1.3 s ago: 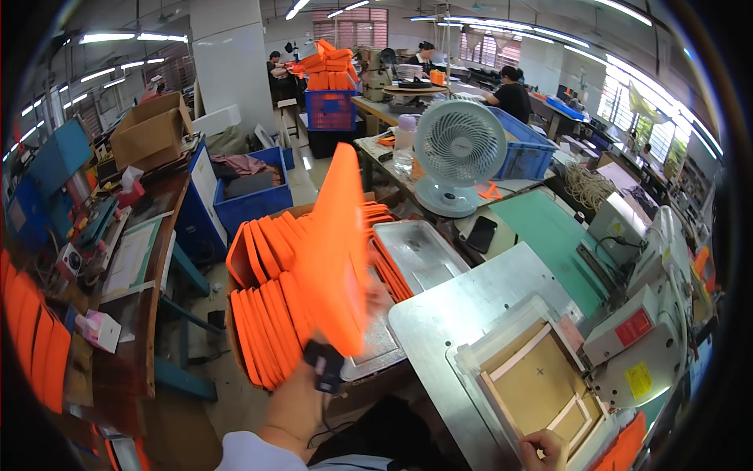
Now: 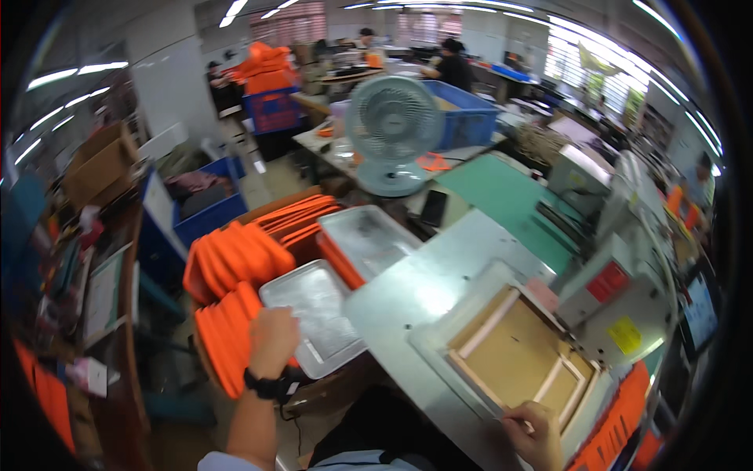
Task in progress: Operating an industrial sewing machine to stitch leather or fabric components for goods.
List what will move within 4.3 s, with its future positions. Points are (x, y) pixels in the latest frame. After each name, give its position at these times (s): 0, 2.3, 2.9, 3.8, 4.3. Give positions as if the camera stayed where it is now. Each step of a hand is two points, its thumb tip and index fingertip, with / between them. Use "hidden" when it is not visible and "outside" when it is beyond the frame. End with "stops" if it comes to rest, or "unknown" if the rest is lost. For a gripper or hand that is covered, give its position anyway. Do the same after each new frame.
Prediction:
left hand: (293, 325)/(286, 322) (504, 384)/(538, 362) (509, 396)/(541, 377) (511, 384)/(540, 374) (500, 399)/(523, 404)
right hand: (499, 423)/(499, 417) (549, 418)/(551, 402) (543, 422)/(544, 403) (550, 409)/(566, 379) (538, 421)/(563, 384)

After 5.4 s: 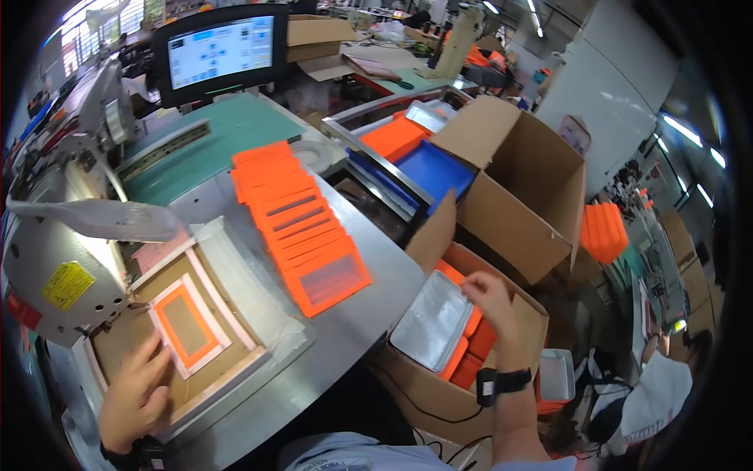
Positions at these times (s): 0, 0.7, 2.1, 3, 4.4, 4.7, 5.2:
orange case panel with silver lining: (432, 320) (427, 325) (495, 358) (141, 352) (170, 356) stops
left hand: (162, 396)/(166, 356) (134, 435)/(131, 409) outside/(395, 456) (112, 428)/(83, 413) (167, 429)/(164, 410) (172, 421)/(160, 395) (168, 406)/(155, 327)
right hand: (462, 291)/(460, 286) (469, 293)/(470, 291) (386, 312)/(373, 316) (229, 330)/(200, 307) (265, 354)/(239, 339) (266, 364)/(239, 339) (260, 371)/(237, 344)

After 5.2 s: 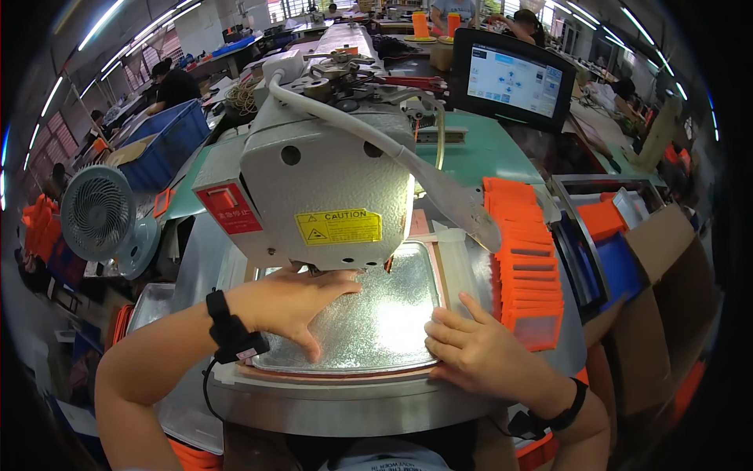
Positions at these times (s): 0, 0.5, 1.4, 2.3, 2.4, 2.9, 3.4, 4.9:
orange case panel with silver lining: (347, 313) (355, 309) (357, 313) (356, 308) (352, 308) (350, 317) (345, 319) (318, 299)
left hand: (316, 356)/(353, 288) (338, 374)/(350, 315) (340, 372)/(352, 313) (345, 375)/(354, 309) (348, 376)/(359, 309) (361, 377)/(381, 320) (360, 382)/(380, 323) (323, 360)/(347, 303)
right hand: (436, 375)/(435, 345) (429, 372)/(433, 345) (426, 326)/(430, 271) (435, 339)/(430, 258) (440, 340)/(430, 257) (447, 341)/(433, 256) (444, 353)/(431, 264) (409, 339)/(403, 266)

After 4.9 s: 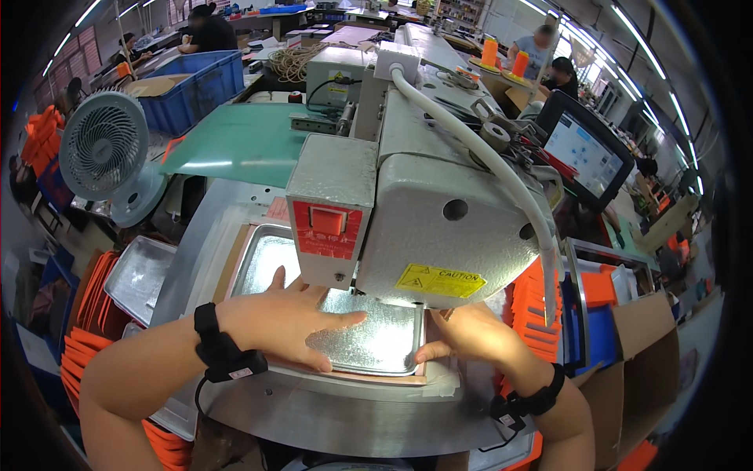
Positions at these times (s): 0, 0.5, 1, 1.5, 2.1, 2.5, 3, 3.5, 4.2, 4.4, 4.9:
orange case panel with silver lining: (332, 309) (343, 302) (372, 312) (376, 311) (364, 324) (361, 328) (324, 339) (294, 325) (166, 296) (228, 299) (215, 226)
left hand: (326, 373)/(361, 320) (337, 331)/(354, 285) (370, 324)/(368, 289) (381, 329)/(374, 288) (369, 381)/(366, 301) (283, 301)/(277, 257) (228, 337)/(217, 279) (334, 397)/(309, 363) (164, 374)/(139, 329) (203, 344)/(169, 289) (199, 330)/(185, 293)
right hand: (414, 368)/(422, 294) (417, 323)/(418, 276) (440, 319)/(435, 255) (449, 320)/(447, 271) (441, 357)/(456, 289) (446, 352)/(461, 321) (420, 338)/(424, 309) (391, 334)/(389, 318) (403, 342)/(402, 335) (453, 301)/(453, 304) (360, 376)/(353, 367)

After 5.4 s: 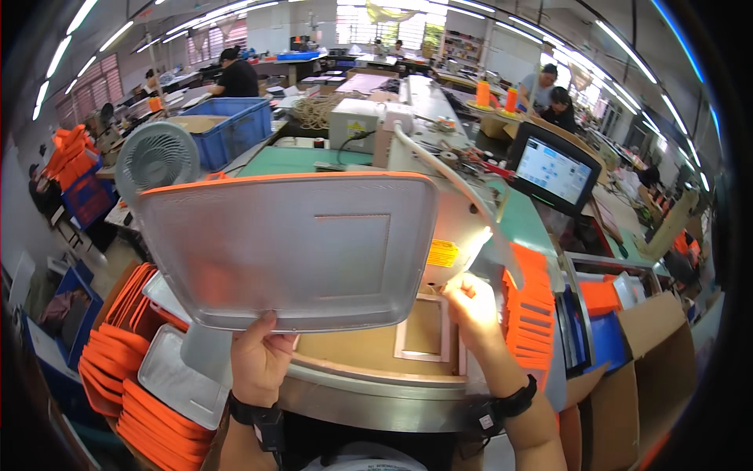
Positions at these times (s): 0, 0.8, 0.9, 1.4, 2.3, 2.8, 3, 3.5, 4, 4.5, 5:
orange case panel with silver lining: (288, 252) (130, 354) (124, 358) (135, 358) (141, 357) (94, 383) (107, 373) hidden hidden hidden hidden
left hand: (270, 317)/(255, 289) (167, 333)/(175, 327) (163, 330)/(167, 336) (166, 333)/(183, 346) (162, 339)/(181, 337) (102, 358)/(104, 340) (95, 385)/(86, 368) (156, 385)/(150, 373) (211, 379)/(205, 347) (359, 363)/(379, 320) (337, 331)/(357, 294)
right hand: (443, 292)/(445, 299) (391, 395)/(376, 389) (392, 394)/(377, 388) (391, 392)/(377, 388) (392, 391)/(378, 387) (392, 394)/(376, 391) (391, 395)/(376, 392) (389, 396)/(375, 392) (368, 457)/(343, 446) (523, 398)/(532, 381) (530, 390)/(546, 363)

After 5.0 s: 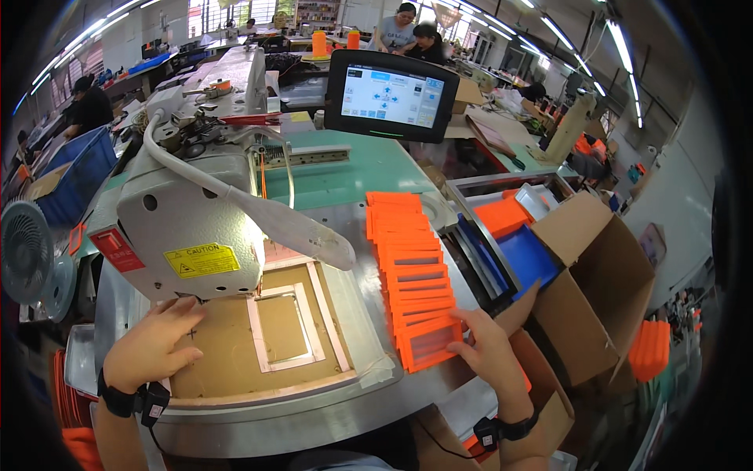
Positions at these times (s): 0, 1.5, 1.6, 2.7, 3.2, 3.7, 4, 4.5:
orange-bordered clear label window: (431, 344) (280, 329) (281, 329) (288, 334) (284, 329) stops
left hand: (198, 361)/(203, 313) (249, 364)/(262, 327) (250, 364)/(264, 328) (256, 361)/(270, 331) (243, 373)/(282, 360) (248, 372)/(281, 353) (247, 368)/(278, 347) (217, 369)/(248, 343)
right hand: (449, 346)/(456, 312) (325, 352)/(310, 340) (325, 353)/(310, 340) (326, 319)/(315, 306) (323, 349)/(307, 299) (322, 354)/(304, 296) (338, 334)/(325, 282) (505, 401)/(505, 403)

